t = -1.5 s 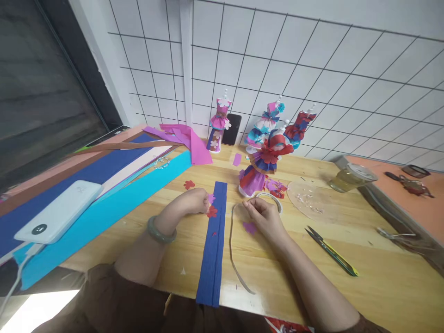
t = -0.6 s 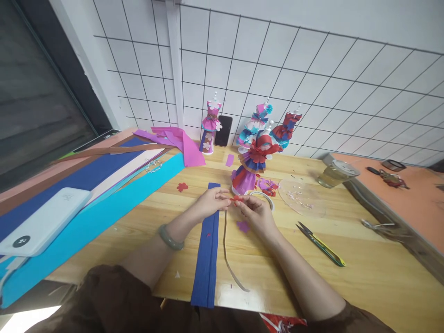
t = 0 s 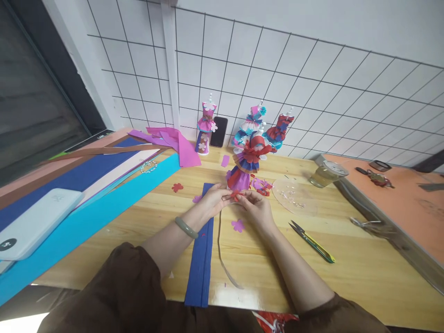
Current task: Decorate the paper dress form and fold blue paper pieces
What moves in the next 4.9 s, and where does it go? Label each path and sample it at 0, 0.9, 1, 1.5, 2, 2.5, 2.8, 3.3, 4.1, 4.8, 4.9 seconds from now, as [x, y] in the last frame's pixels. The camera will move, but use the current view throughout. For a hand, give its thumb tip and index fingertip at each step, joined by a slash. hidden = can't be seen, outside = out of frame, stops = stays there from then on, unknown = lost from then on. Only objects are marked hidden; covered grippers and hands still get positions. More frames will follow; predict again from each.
left hand: [234, 193]/[229, 187] [232, 193]/[228, 181] [232, 192]/[229, 181] [232, 191]/[229, 182] [228, 187]/[228, 183] [227, 186]/[227, 184] [229, 189]/[227, 182] [229, 193]/[224, 184] [224, 186]/[226, 184] stops
right hand: [239, 196]/[238, 195] [237, 193]/[239, 194] [237, 193]/[239, 194] [237, 191]/[241, 192] [238, 191]/[242, 191] [241, 189]/[244, 191] [247, 188]/[247, 192] [245, 190]/[244, 193] [247, 190]/[241, 200] [246, 192]/[240, 199] [249, 190]/[244, 199]

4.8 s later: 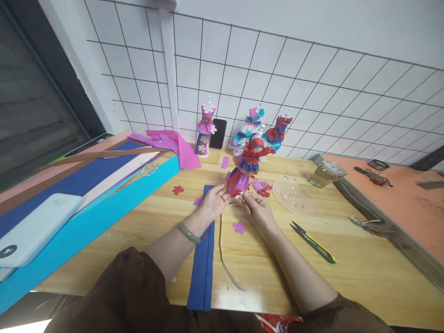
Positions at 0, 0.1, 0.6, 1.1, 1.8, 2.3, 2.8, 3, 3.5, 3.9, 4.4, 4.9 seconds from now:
red, blue and purple paper dress form: [247, 165] [246, 165] [247, 166] [247, 167] [243, 164] [240, 156] [234, 152] [231, 152] stops
red paper flower: [234, 191] [235, 192] [235, 192] [235, 193] [230, 189] [229, 180] [224, 174] stops
left hand: [224, 186]/[227, 184] [225, 186]/[227, 185] [223, 186]/[222, 186] [222, 187]/[218, 179] [222, 184]/[221, 179] [199, 173]/[204, 173] [183, 168]/[188, 167] [184, 168]/[188, 167] [184, 168]/[188, 167] [182, 167]/[187, 166] [187, 166]/[183, 161] [194, 170]/[192, 165]
right hand: [246, 193]/[240, 200] [249, 191]/[244, 200] [272, 184]/[269, 197] [268, 131]/[265, 124] [260, 125]/[260, 127] [255, 122]/[255, 125] [250, 115]/[249, 117] [244, 117]/[243, 119] [240, 116]/[239, 116] [245, 114]/[246, 107] [259, 184]/[254, 180] [243, 221]/[239, 221]

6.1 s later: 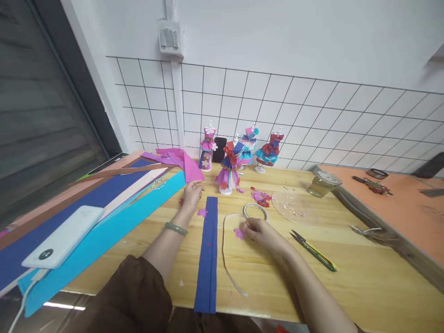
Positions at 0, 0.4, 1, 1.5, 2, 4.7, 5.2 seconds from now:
pink paper flower: [239, 233] [239, 225] [241, 216] [241, 220] hidden [202, 213] [202, 213]
left hand: [204, 185]/[202, 182] [206, 187]/[205, 183] [233, 201]/[233, 200] [240, 220]/[245, 212] unknown
right hand: [244, 230]/[246, 235] [244, 224]/[244, 228] [248, 217]/[247, 220] stops

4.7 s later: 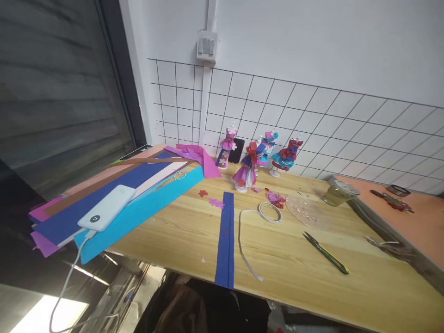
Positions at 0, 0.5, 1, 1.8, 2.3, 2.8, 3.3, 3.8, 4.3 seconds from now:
long blue paper strip: [226, 239] [226, 239] [226, 239] [229, 226] [229, 224] [233, 217] [238, 171] [210, 213] [217, 211]
red paper flower: [203, 193] [203, 193] [203, 193] [203, 193] [203, 193] [197, 188] [191, 183] [184, 177] [190, 180]

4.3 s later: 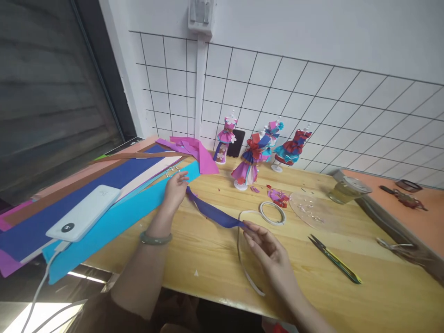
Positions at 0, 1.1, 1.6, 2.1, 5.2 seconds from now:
long blue paper strip: [214, 214] [235, 216] [237, 243] stops
pink paper flower: [211, 205] [211, 205] [211, 205] [198, 199] [193, 202]
left hand: [187, 182]/[188, 173] [228, 208]/[237, 206] [236, 228]/[244, 228] [238, 235]/[246, 236] [230, 231]/[239, 226]
right hand: [252, 240]/[250, 228] [244, 275]/[237, 266] [220, 204]/[215, 203] [203, 197]/[197, 190] [200, 199]/[194, 201]

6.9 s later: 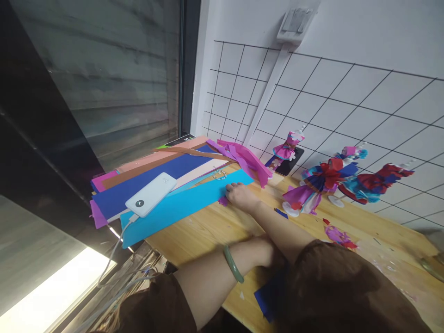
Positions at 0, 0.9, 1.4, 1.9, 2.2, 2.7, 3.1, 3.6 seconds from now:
long blue paper strip: [273, 291] [273, 292] [272, 294] [276, 271] [279, 255] [265, 239] [252, 224] [254, 247]
white tape roll with loose tail: [330, 248] [330, 248] [330, 248] [330, 248] [330, 248] [330, 248] [333, 256] [352, 264]
left hand: [283, 263]/[297, 266] [286, 267]/[304, 266] [292, 261]/[313, 262] unknown
right hand: [228, 197]/[231, 199] [227, 198]/[224, 186] [225, 193]/[223, 188] [254, 194]/[245, 188] [308, 247]/[300, 245] [315, 304]/[310, 314] [335, 267]/[326, 267] [353, 287]/[347, 284]

